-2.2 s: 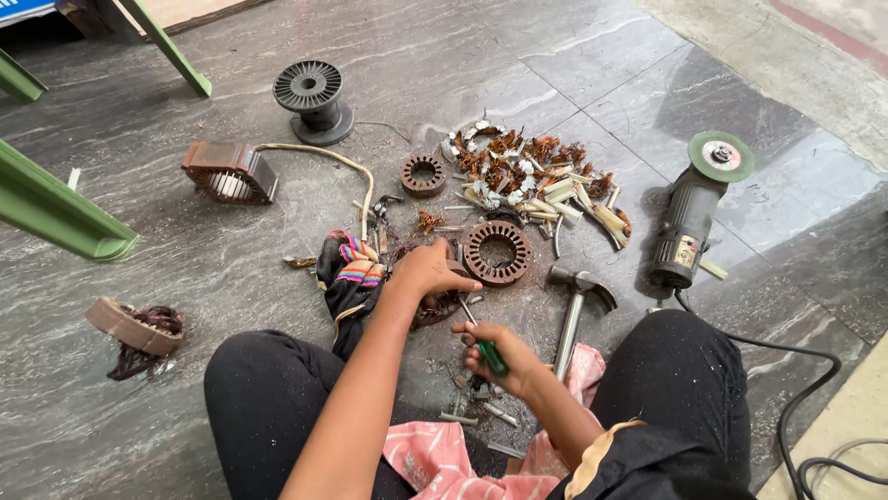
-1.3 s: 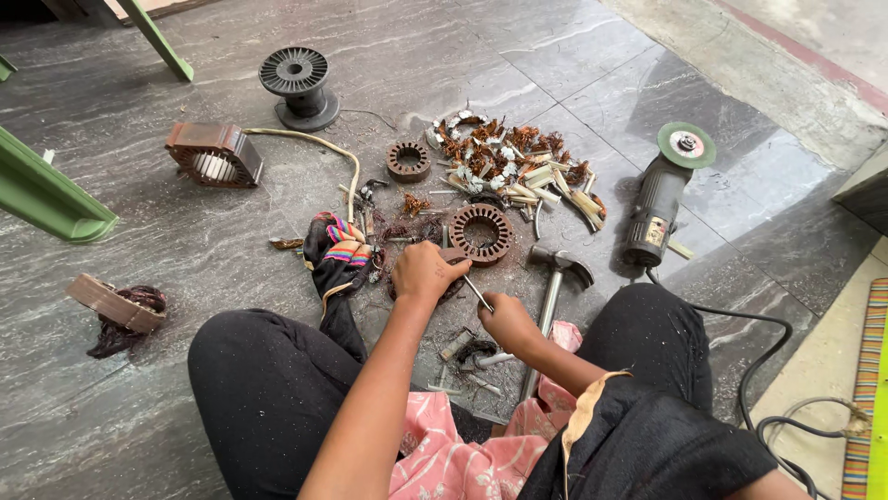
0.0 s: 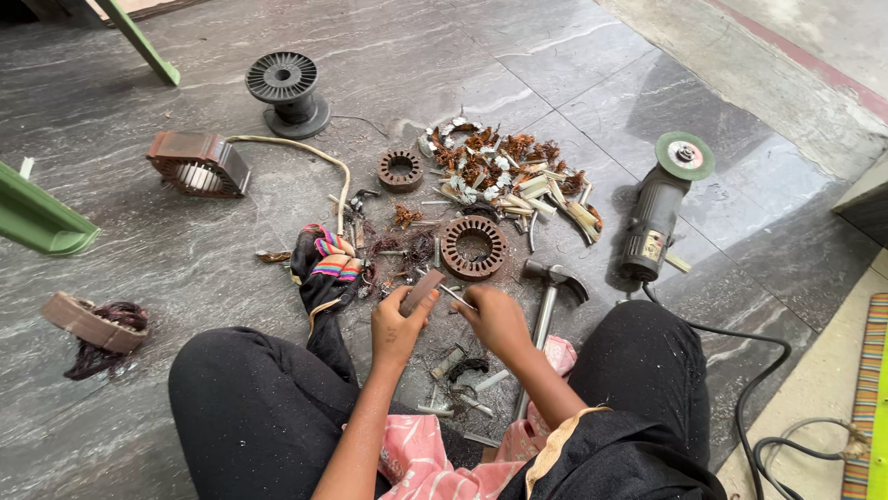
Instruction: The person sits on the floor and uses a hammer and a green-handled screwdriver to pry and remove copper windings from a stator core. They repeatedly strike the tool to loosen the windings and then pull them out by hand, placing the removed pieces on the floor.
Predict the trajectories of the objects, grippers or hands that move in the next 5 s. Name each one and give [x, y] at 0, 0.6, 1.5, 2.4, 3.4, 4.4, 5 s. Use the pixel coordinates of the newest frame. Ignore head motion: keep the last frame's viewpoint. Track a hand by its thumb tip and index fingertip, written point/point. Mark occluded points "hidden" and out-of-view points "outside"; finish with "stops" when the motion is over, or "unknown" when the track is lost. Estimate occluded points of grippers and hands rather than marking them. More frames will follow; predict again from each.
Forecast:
brown stator core with cut windings: [420, 292] [418, 290] [425, 290] [426, 293] [444, 283] [461, 287] [448, 245]
green-handled screwdriver: [463, 303] [486, 310] [490, 309] [491, 308] hidden hidden hidden
steel claw hammer: [544, 317] [540, 326] [528, 329] [533, 332] [537, 285] [531, 302] [533, 300]
left hand: [436, 295]/[425, 298] [430, 290]/[425, 301] [440, 290]/[436, 302] [445, 290]/[430, 307] [488, 324]/[450, 307] [457, 265]/[442, 256] [425, 215]/[415, 212]
right hand: [456, 302]/[471, 304] [524, 317]/[556, 306] [519, 312]/[551, 304] [526, 316]/[551, 310] [531, 262]/[540, 252] [501, 296]/[506, 266] [516, 302]/[525, 259]

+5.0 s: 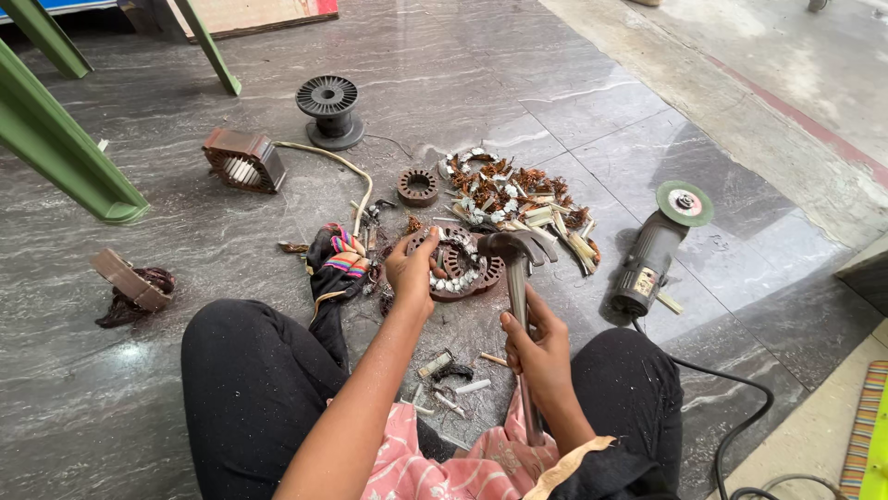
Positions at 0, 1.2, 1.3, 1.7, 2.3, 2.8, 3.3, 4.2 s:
brown stator core with cut windings: [452, 262] [453, 220] [431, 226] [437, 203] [406, 211] [422, 218] [402, 200] [412, 187]
steel claw hammer: [520, 317] [540, 311] [573, 306] [516, 286] [601, 281] [578, 252] [631, 265] [495, 307]
left hand: [434, 231]/[426, 229] [431, 194]/[437, 216] [416, 188]/[421, 210] [412, 180]/[417, 207] [387, 175]/[394, 192] [411, 179]/[415, 192] [389, 162]/[392, 175] [403, 154]/[405, 168]
right hand: [506, 320]/[521, 282] [563, 312]/[549, 343] [582, 315]/[562, 341] [537, 285]/[522, 321] [611, 284]/[579, 318] [595, 274]/[561, 310] [641, 280]/[605, 304] [509, 300]/[493, 340]

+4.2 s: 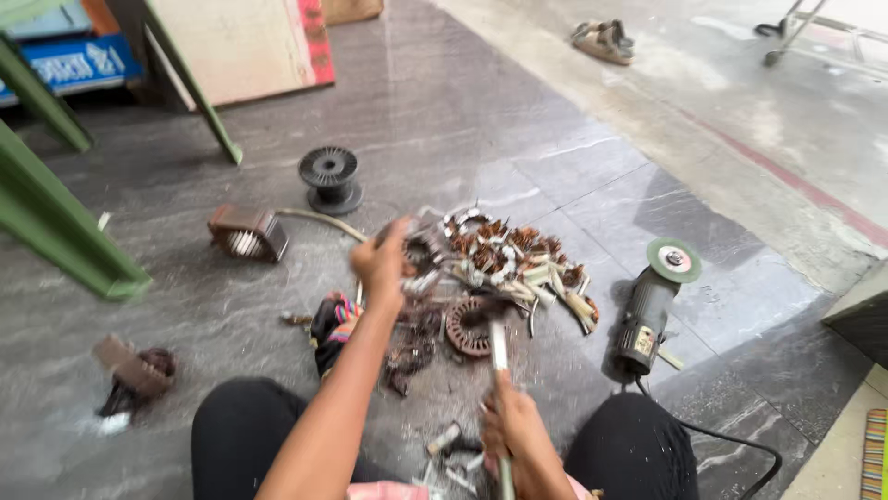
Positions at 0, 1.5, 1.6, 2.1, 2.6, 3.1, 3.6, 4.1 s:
brown stator core with cut windings: [415, 256] [452, 265] [420, 273] [427, 265] [441, 269] [403, 300] [462, 333] [455, 366]
green-handled screwdriver: hidden hidden hidden [360, 261] [408, 281] [457, 301] hidden hidden
steel claw hammer: [501, 372] [522, 352] [523, 370] [504, 357] [508, 352] [566, 367] [538, 351] [538, 351]
left hand: [406, 225]/[408, 237] [422, 235]/[428, 248] [410, 235]/[415, 244] [416, 243]/[415, 251] [413, 242]/[418, 253] [360, 267]/[370, 282] [419, 292]/[428, 304] [418, 318]/[432, 337]
right hand: [515, 365]/[501, 406] [563, 367]/[547, 379] [534, 368]/[519, 407] [517, 359]/[508, 403] [541, 361]/[524, 400] [569, 353]/[558, 379] [508, 357]/[533, 314] [506, 375]/[505, 380]

